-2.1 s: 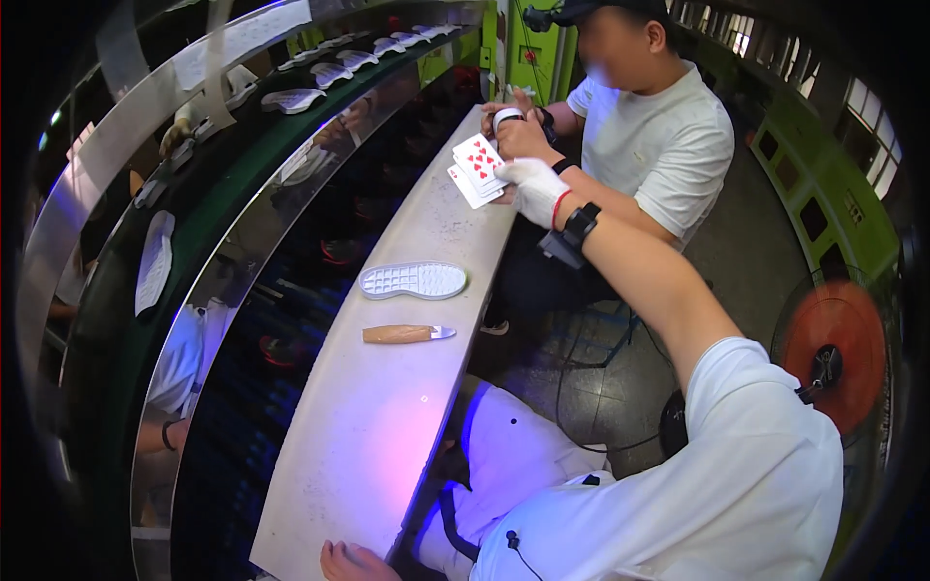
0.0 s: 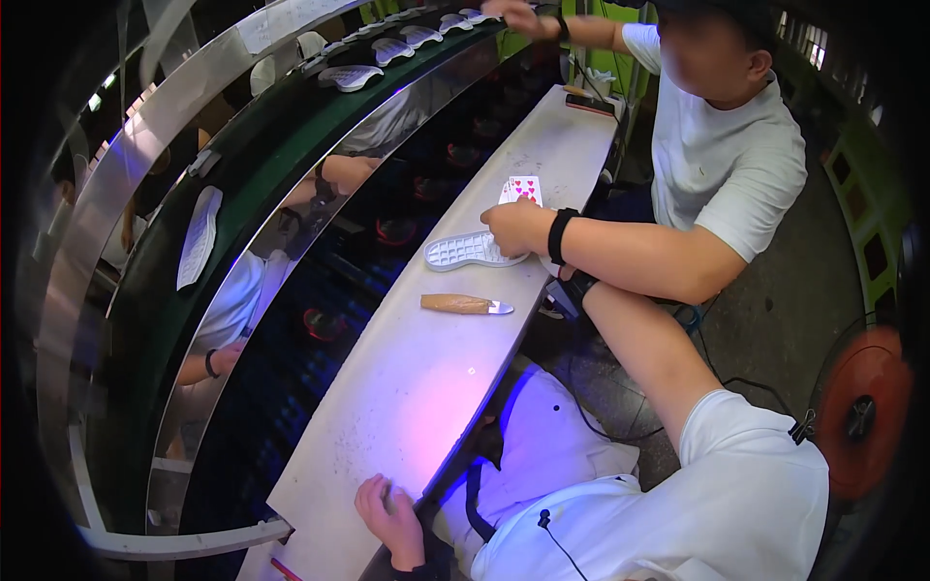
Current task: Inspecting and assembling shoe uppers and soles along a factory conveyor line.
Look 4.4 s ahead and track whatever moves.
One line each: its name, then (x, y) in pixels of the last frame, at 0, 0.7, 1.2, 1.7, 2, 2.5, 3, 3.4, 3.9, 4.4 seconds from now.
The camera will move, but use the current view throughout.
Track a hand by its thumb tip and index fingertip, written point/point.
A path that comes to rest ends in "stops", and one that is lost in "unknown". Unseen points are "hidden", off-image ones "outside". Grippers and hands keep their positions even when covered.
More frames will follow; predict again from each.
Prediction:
fan of playing cards: (520, 192) (594, 118) (679, 40) stops
white shoe sole with black tread: (199, 237) (199, 237) (194, 224) (432, 372) (478, 396) (461, 403) (464, 408) (486, 396) (487, 377) (409, 491)
black shoe upper with pink laces: (325, 325) hidden hidden (374, 436) (380, 439) (415, 459) (461, 474) (456, 468) (442, 475) (388, 467)
left hand: (396, 495)/(384, 482) (323, 310)/(323, 327) (332, 451)/(333, 429) (360, 459)/(343, 436) (373, 418)/(358, 411) (385, 461)/(358, 437) (410, 479)/(384, 447) (382, 488)/(359, 468) (392, 475)/(368, 462) (424, 476)/(400, 484)
right hand: (507, 249)/(505, 234) (263, 306)/(261, 287) (195, 303)/(198, 288) (407, 387)/(399, 366) (454, 378)/(445, 373) (446, 406)/(446, 384) (437, 414)/(439, 385) (447, 411)/(447, 385) (461, 384)/(463, 368) (450, 474)/(454, 449)

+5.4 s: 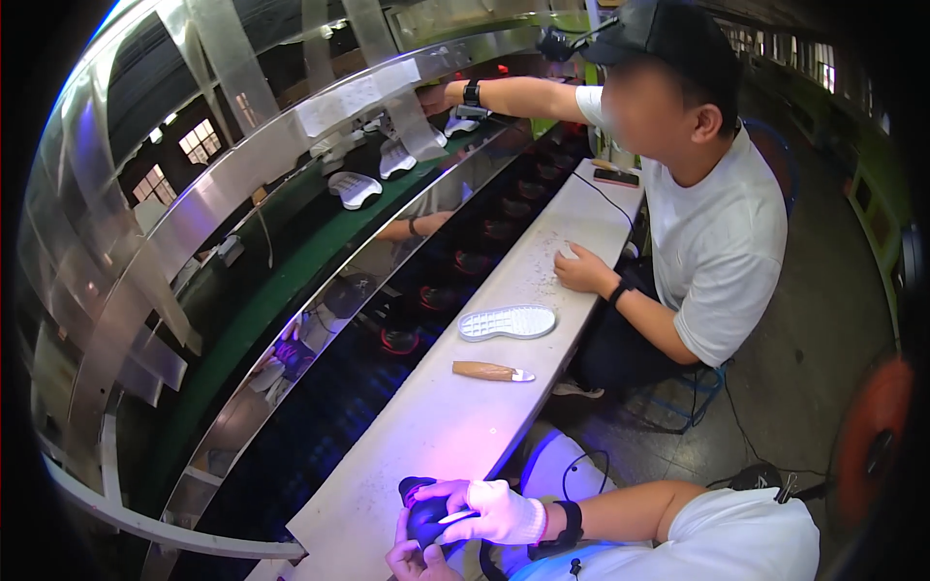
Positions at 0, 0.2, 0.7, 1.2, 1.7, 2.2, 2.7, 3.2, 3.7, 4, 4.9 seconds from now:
white shoe sole with black tread: (456, 520) (457, 522) (463, 519) (460, 521) (457, 532) (466, 533) (446, 531) (430, 548) (414, 554) (415, 562) (430, 557)
black shoe upper with pink laces: (427, 513) (430, 515) (437, 506) (431, 509) (428, 509) (438, 509) (420, 504) (419, 522) (406, 524) (410, 528) (410, 539)
left hand: (426, 542)/(410, 539) (437, 543)/(420, 541) (454, 537)/(436, 539) (449, 544)/(431, 544) (455, 548)/(430, 550) (466, 549)/(440, 555) (427, 545)/(420, 521) (379, 558)/(388, 540) (445, 574)/(401, 529) (442, 576)/(404, 538) (433, 563)/(381, 524)
right hand: (445, 536)/(456, 523) (447, 538)/(462, 525) (459, 537)/(470, 513) (455, 538)/(463, 516) (462, 542)/(470, 517) (469, 549)/(484, 517) (438, 553)/(443, 520) (453, 556)/(456, 528) (442, 550)/(434, 527) (450, 558)/(447, 532) (444, 556)/(442, 535)

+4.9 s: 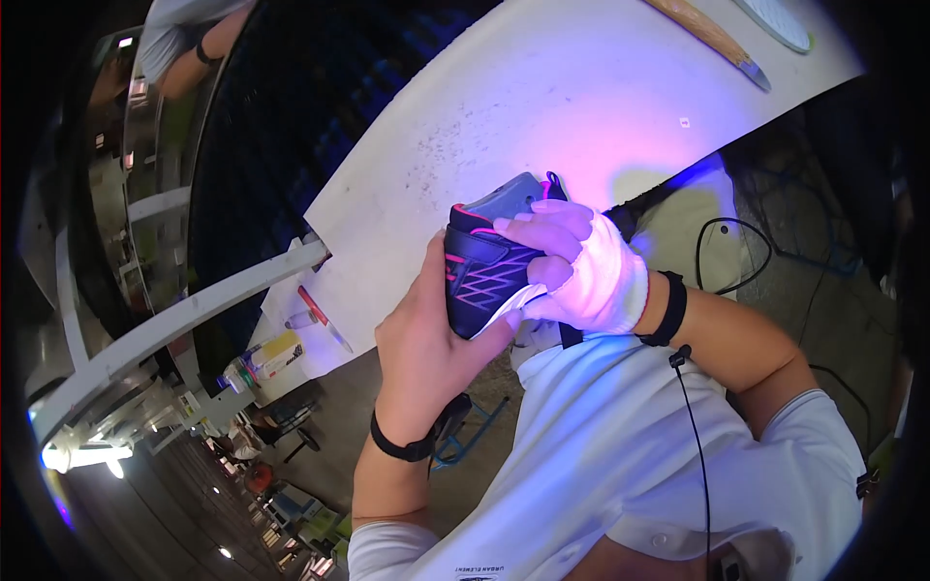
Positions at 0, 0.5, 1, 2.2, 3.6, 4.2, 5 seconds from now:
white shoe sole with black tread: (511, 306) (642, 294) (644, 333) (634, 191) hidden (386, 268) hidden
black shoe upper with pink laces: (490, 264) (637, 223) (608, 249) (546, 194) (663, 302) (285, 226) hidden
left hand: (513, 318)/(446, 229) (615, 295)/(604, 232) (658, 322)/(612, 311) (607, 263)/(556, 124) (649, 294)/(638, 239) (319, 333)/(237, 312) unknown
right hand: (531, 303)/(543, 274) (639, 365)/(656, 263) (628, 382)/(647, 290) (642, 242)/(642, 102) (673, 291)/(644, 200) (626, 117)/(644, 70) (665, 65)/(680, 55)

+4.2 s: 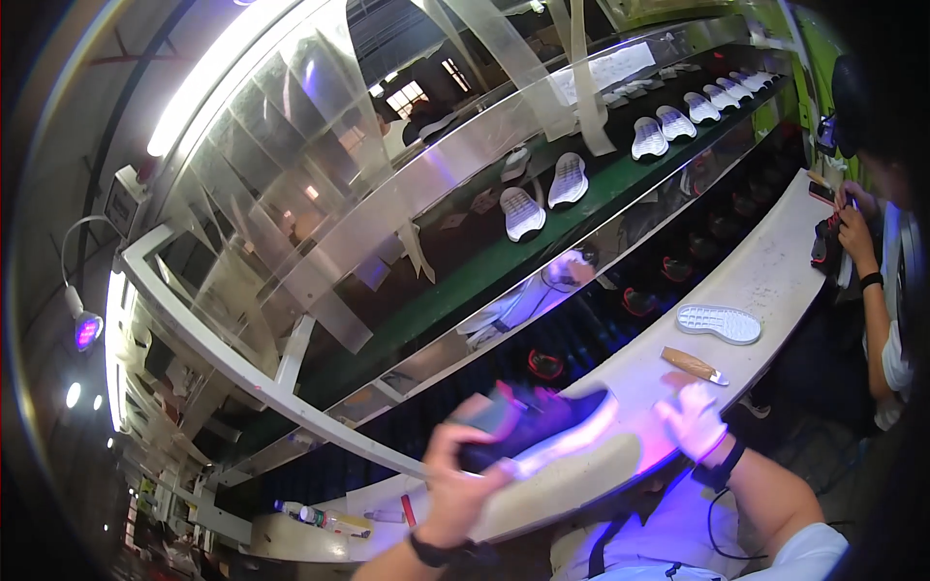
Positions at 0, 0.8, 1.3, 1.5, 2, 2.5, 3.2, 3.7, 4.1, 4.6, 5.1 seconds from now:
white shoe sole with black tread: (522, 212) (525, 209) (641, 379) (652, 403) (645, 405) (654, 407) (698, 413) (699, 423) (700, 418) (680, 468) (652, 483)
black shoe upper with pink laces: (545, 365) (545, 365) (545, 365) (555, 359) (505, 386) (570, 444) (608, 428) (649, 444) (645, 450) (635, 440) (640, 443)
left hand: (514, 466)/(485, 440) (525, 252)/(513, 236) (654, 443)/(659, 434) (580, 364)/(568, 360) (506, 374)/(505, 375) (540, 458)/(533, 443) (607, 422)/(592, 406) (635, 460)/(623, 432) (635, 470)/(610, 451) (628, 473)/(602, 469) (637, 499)/(622, 487)
right hand: (657, 417)/(670, 390) (684, 384)/(692, 375) (676, 384)/(684, 379) (661, 412)/(664, 393) (655, 404)/(655, 395) (668, 473)/(668, 448) (696, 418)/(696, 414) (697, 432)/(711, 422) (703, 422)/(714, 415) (685, 476)/(698, 454) (653, 485)/(668, 471)

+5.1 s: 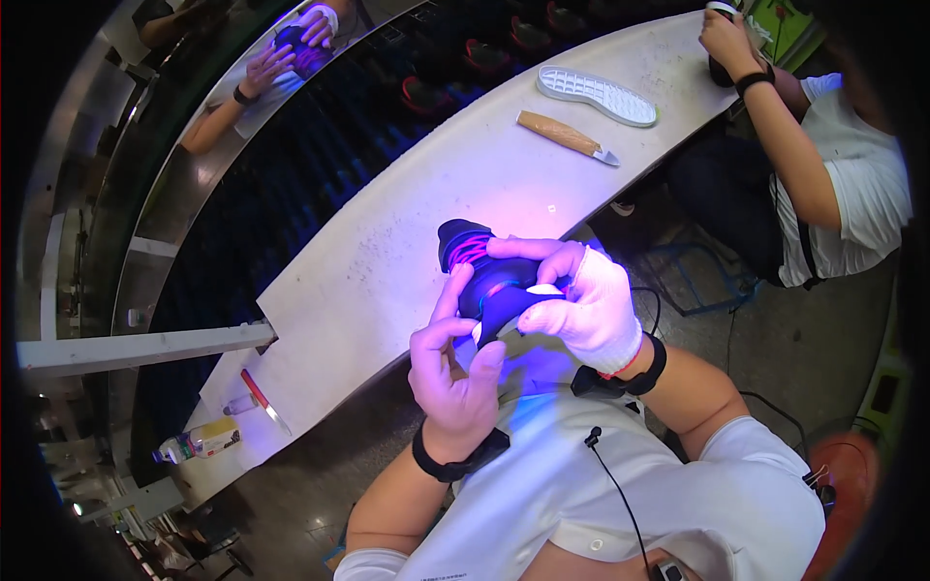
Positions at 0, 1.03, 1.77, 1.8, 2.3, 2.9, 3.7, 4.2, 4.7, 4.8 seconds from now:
white shoe sole with black tread: (511, 309) (445, 346) (434, 370) (434, 371) (471, 354) (515, 335) (593, 272) (591, 268) (589, 259) (582, 264)
black shoe upper with pink laces: (484, 269) (452, 278) (421, 305) (420, 304) (438, 277) (516, 285) (605, 184) (566, 216) (590, 229) (582, 234)
left hand: (496, 343)/(467, 323) (420, 362)/(403, 323) (439, 389)/(397, 326) (438, 387)/(393, 316) (436, 385)/(419, 309) (518, 332)/(495, 317) (569, 295)/(543, 263) (572, 289)/(549, 257) (570, 275)/(550, 247) (564, 279)/(545, 252)
right hand: (518, 321)/(536, 294) (482, 344)/(484, 307) (463, 364)/(476, 319) (462, 365)/(474, 321) (495, 327)/(509, 301) (511, 369)/(515, 300) (615, 269)/(616, 231) (590, 289)/(596, 243) (585, 279)/(589, 232) (580, 283)/(586, 234)

